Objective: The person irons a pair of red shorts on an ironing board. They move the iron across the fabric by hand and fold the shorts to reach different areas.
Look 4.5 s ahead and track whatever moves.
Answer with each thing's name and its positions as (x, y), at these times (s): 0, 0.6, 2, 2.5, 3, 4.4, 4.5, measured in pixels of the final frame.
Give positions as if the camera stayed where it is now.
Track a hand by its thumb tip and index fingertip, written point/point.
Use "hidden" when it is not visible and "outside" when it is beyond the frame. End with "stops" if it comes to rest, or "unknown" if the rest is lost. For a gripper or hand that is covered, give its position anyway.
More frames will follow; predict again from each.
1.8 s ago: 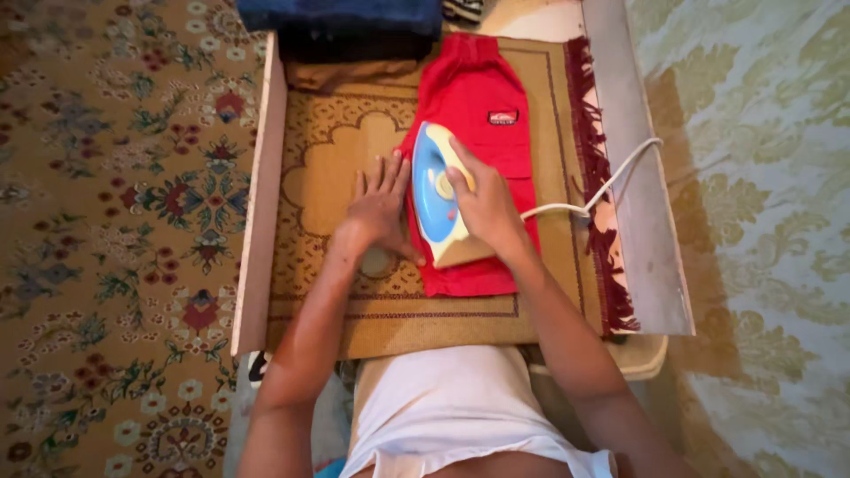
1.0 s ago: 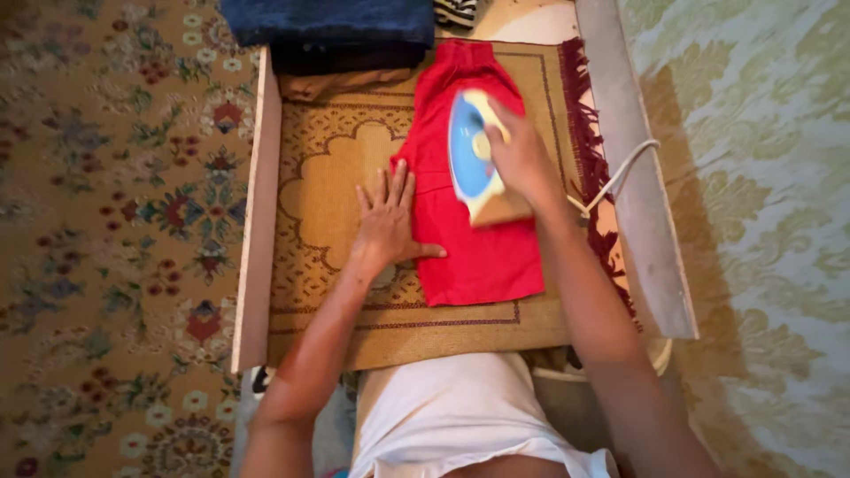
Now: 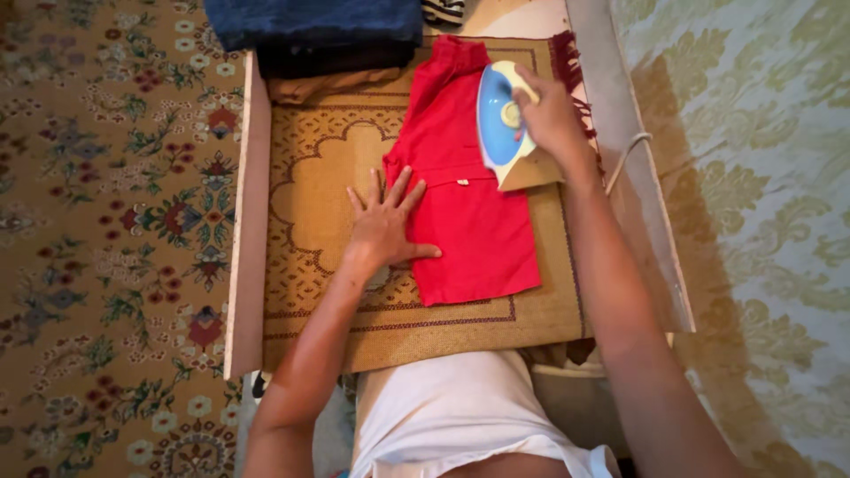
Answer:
blue and cream iron: (511, 125) (482, 137) (442, 174) (440, 183) (451, 155) (515, 199) (505, 168)
left hand: (439, 260)/(419, 179) (438, 265)/(415, 179) (436, 260)/(402, 165) (422, 278)/(399, 167) (421, 280)/(409, 171) (422, 296)/(414, 183) (420, 296)/(413, 183)
right hand: (514, 96)/(515, 73) (485, 106)/(486, 75) (447, 183)/(456, 131) (445, 202)/(454, 150) (458, 162)/(468, 109) (521, 212)/(535, 162) (512, 176)/(524, 128)

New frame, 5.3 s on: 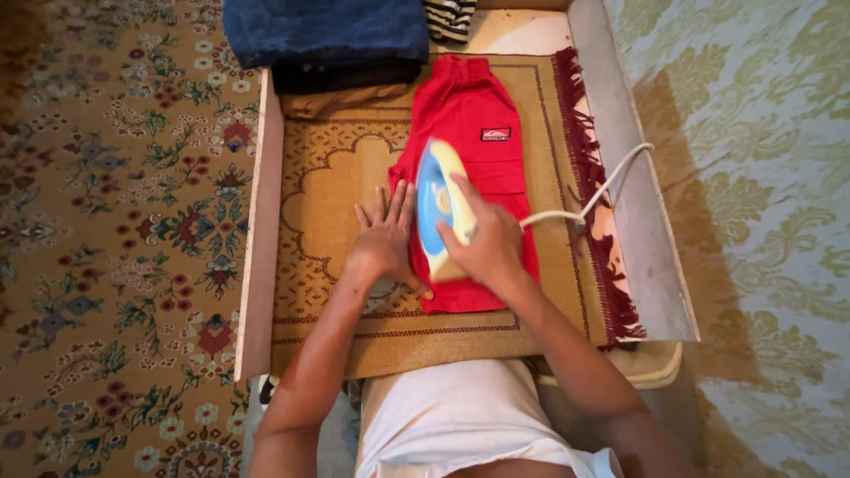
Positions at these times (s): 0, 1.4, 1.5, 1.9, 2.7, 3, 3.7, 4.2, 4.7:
blue and cream iron: (444, 208) outside outside outside (602, 0) stops
red shorts: (471, 183) (471, 183) (471, 183) (469, 183) (453, 150) (474, 180) (454, 164) (475, 152) (548, 12)
left hand: (422, 303)/(405, 183) (524, 85)/(504, 42) (527, 82)/(497, 57) (471, 71)/(468, 61) (354, 22)/(347, 14) (329, 53)/(311, 29) (505, 37)/outside (471, 62)/outside unknown
right hand: (440, 223)/(455, 168) (546, 67)/(567, 45) (544, 66)/(566, 43) (541, 71)/(571, 41) (589, 88)/(582, 73) (642, 166)/(633, 141) (506, 45)/(519, 18) (527, 17)/outside (604, 22)/(615, 19)

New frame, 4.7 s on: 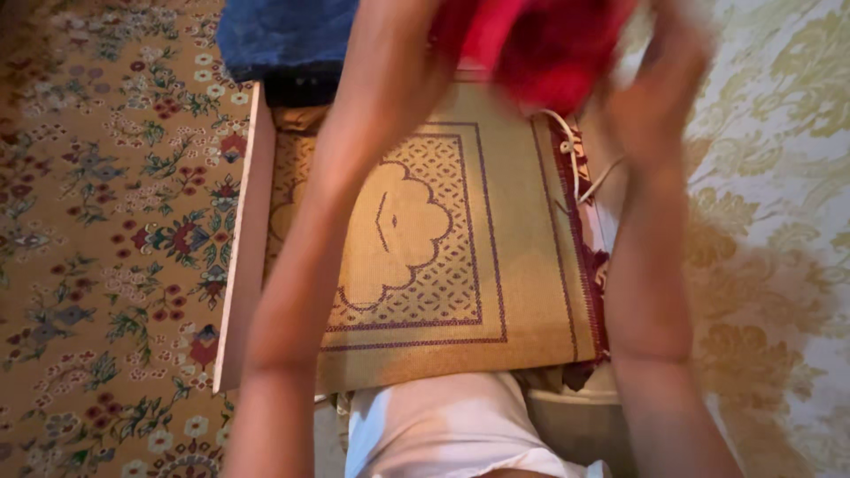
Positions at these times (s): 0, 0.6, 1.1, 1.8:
red shorts: (538, 42) (452, 199) (455, 199) (459, 193)
right hand: (594, 55)/(604, 53) (496, 146)/(514, 132) (496, 109)/(513, 110) (481, 145)/(542, 115)

